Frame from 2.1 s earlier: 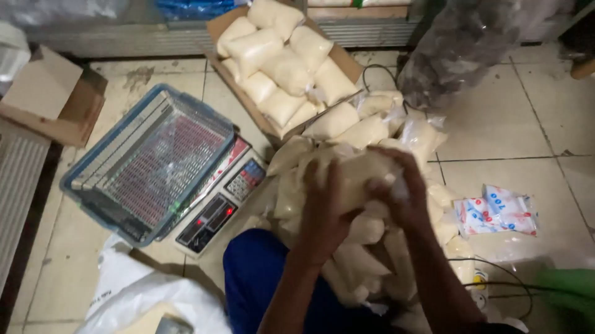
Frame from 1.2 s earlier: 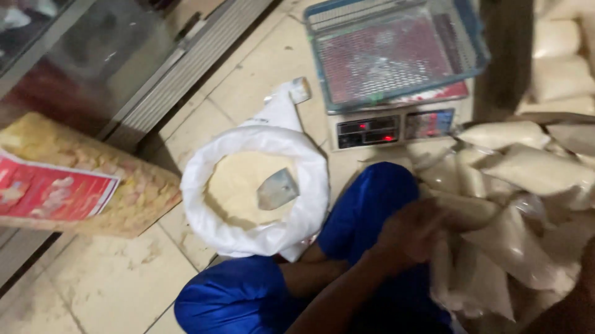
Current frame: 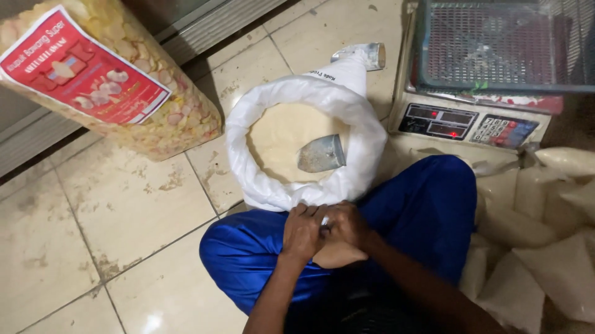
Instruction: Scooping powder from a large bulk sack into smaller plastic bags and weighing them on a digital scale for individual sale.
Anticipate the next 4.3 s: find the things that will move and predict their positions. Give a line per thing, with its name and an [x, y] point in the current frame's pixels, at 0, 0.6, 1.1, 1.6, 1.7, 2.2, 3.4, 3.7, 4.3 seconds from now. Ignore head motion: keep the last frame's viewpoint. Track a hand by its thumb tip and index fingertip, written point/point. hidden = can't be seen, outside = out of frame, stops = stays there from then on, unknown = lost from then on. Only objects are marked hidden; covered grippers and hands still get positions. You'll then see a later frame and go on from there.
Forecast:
small clear plastic bag: [325, 224] [339, 230] [324, 197] [326, 221] [328, 219] [406, 217] [404, 175] [347, 155] [320, 149]
stack of empty clear plastic bags: [325, 224] [338, 230] [312, 197] [315, 221] [299, 221] [305, 236] [327, 235] stops
left hand: [323, 230]/[326, 207] [340, 232]/[342, 213] [286, 219]/[279, 195] [275, 225]/[283, 245] [277, 233]/[279, 249] [320, 200]/[291, 164] [330, 173]/[331, 176] [329, 163]/[325, 174] [317, 167]/[295, 136]
right hand: [326, 222]/[324, 224] [350, 223]/[357, 216] [366, 162]/[367, 169] [366, 208]/[373, 209] [372, 203]/[376, 205] [436, 196]/[441, 205] [460, 165]/[448, 155] [371, 142]/[374, 133] [329, 158]/[333, 162]

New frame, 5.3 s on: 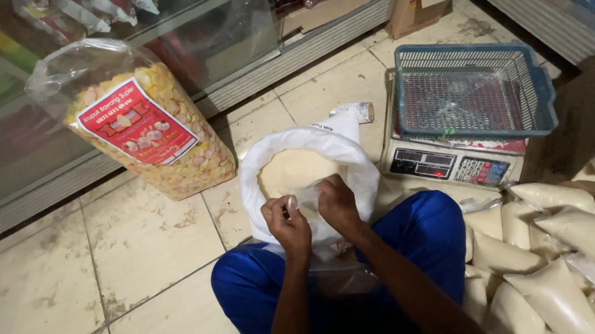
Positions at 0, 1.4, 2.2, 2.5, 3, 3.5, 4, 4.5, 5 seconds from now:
small clear plastic bag: [310, 206] [309, 185] [249, 202] [249, 195] [264, 179] [274, 176] [291, 170] [298, 165] [288, 194]
metal scoop: hidden hidden [322, 193] [318, 185] [311, 180] [314, 187] [331, 163] [302, 156] [315, 145]
left hand: [289, 198]/[291, 200] [307, 201]/[286, 188] [231, 204]/[232, 199] [228, 199]/[231, 196] [248, 176]/[246, 173] [261, 174]/[260, 176] [276, 166]/[277, 173] [288, 166]/[292, 168] [273, 194]/[275, 195]
right hand: [326, 191]/[319, 188] [331, 185]/[327, 182] [332, 192]/[341, 188] [333, 180]/[337, 177] [322, 180]/[325, 177] [322, 185]/[327, 184] [345, 159]/[346, 158] [311, 164]/[307, 156] [329, 139]/[337, 143]

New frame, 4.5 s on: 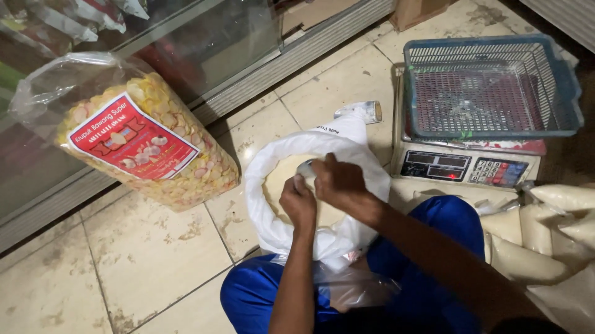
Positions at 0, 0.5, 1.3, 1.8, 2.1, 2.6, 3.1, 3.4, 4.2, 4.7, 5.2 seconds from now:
small clear plastic bag: [306, 176] [297, 208] [312, 226] [314, 203] [313, 195] [274, 181] [273, 187] [280, 189] [301, 184] [276, 185] [272, 184]
metal scoop: [311, 170] [324, 155] [298, 189] [326, 165] [316, 178] [318, 154] [319, 196] [327, 199] [307, 163] [323, 149] [330, 193]
left hand: [295, 178]/[299, 180] [282, 210]/[284, 210] [305, 227]/[312, 230] [296, 195]/[301, 208] [293, 190]/[301, 200] [252, 179]/[258, 179] [251, 186]/[257, 185] [258, 185]/[263, 184] [286, 174]/[288, 173] [255, 184]/[261, 185] [249, 180]/[256, 179]
right hand: [321, 178]/[316, 169] [337, 148]/[345, 150] [310, 183]/[315, 186] [344, 153]/[347, 158] [331, 169]/[332, 165] [335, 142]/[343, 149] [332, 194]/[335, 192] [340, 194]/[344, 196] [325, 156]/[323, 151] [340, 146]/[346, 146] [343, 190]/[344, 188]

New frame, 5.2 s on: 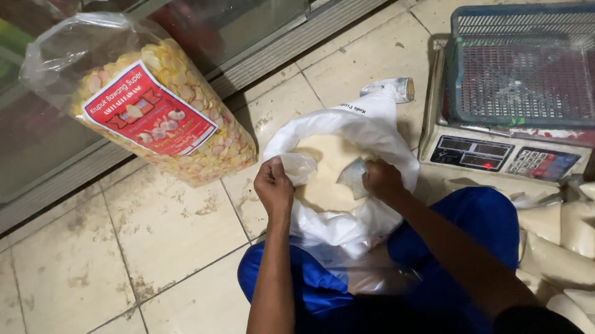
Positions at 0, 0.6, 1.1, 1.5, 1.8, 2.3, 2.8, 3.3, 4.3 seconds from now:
small clear plastic bag: [297, 167] [319, 171] [326, 174] [308, 169] [294, 166] [301, 169] [319, 168] [330, 173] [292, 161]
metal scoop: [353, 177] [366, 168] [337, 148] [344, 127] [351, 161] [335, 188] [364, 169] [342, 147] [340, 175]
left hand: [272, 161]/[280, 160] [296, 160]/[303, 161] [306, 159]/[312, 160] [282, 163]/[288, 163] [268, 159]/[275, 157] [276, 161]/[284, 160] [294, 159]/[300, 159] [309, 159]/[313, 159] [266, 156]/[274, 156]
right hand: [368, 175]/[369, 172] [386, 161]/[388, 164] [361, 138]/[361, 133] [370, 118]/[373, 122] [365, 154]/[369, 153] [348, 187]/[351, 186] [386, 167]/[391, 172] [367, 139]/[370, 135] [352, 179]/[355, 177]

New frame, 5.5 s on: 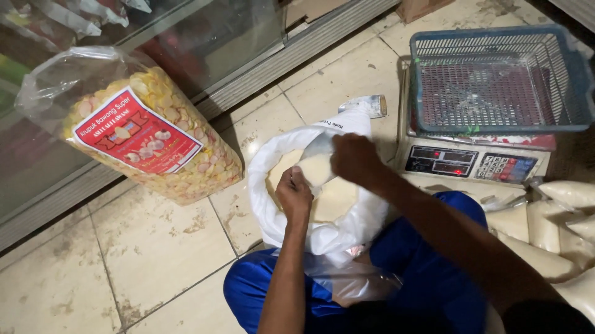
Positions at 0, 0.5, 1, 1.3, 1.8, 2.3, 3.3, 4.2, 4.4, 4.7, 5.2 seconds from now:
small clear plastic bag: [311, 183] [296, 181] [280, 175] [286, 175] [306, 178] [308, 180] [287, 179] [309, 177] [312, 182] [300, 181] [283, 177]
metal scoop: [318, 160] [329, 137] [328, 178] [328, 193] [353, 177] [311, 159] [337, 195] [342, 155] [319, 159] [300, 158] [336, 177]
left hand: [291, 170]/[295, 169] [273, 172]/[278, 172] [257, 168]/[263, 167] [264, 170]/[270, 169] [285, 170]/[291, 171] [287, 168]/[292, 168] [265, 173]/[273, 173] [295, 169]/[302, 169] [291, 169]/[297, 168] [279, 174]/[283, 173] [258, 173]/[264, 171]
right hand: [338, 154]/[339, 152] [350, 140]/[357, 141] [339, 183]/[344, 182] [340, 194]/[342, 194] [375, 176]/[380, 180] [331, 154]/[332, 152] [351, 195]/[354, 195] [369, 147]/[373, 150] [339, 154]/[342, 150] [324, 157]/[325, 149] [352, 181]/[355, 178]

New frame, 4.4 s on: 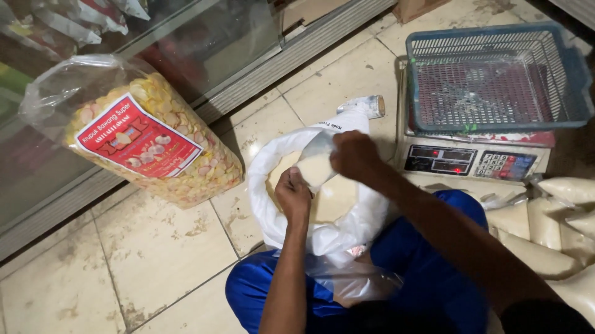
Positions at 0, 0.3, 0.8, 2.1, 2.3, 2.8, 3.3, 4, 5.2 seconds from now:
small clear plastic bag: [311, 183] [299, 182] [281, 178] [309, 179] [310, 185] [297, 181] [286, 178] [299, 181] [287, 182]
metal scoop: [317, 160] [298, 159] [335, 178] [339, 157] [315, 161] [341, 148] [343, 191] [346, 189] [334, 147]
left hand: [289, 171]/[295, 169] [277, 175]/[281, 174] [256, 174]/[263, 172] [294, 172]/[301, 171] [290, 174]/[297, 173] [275, 174]/[283, 175] [263, 175]/[271, 176] [279, 175]/[287, 176] [267, 176]/[272, 176]
right hand: [337, 154]/[339, 150] [322, 158]/[322, 150] [351, 181]/[354, 178] [364, 151]/[367, 154] [338, 155]/[339, 153] [361, 152]/[363, 152] [359, 191]/[361, 192] [366, 187]/[373, 194] [353, 148]/[357, 152]

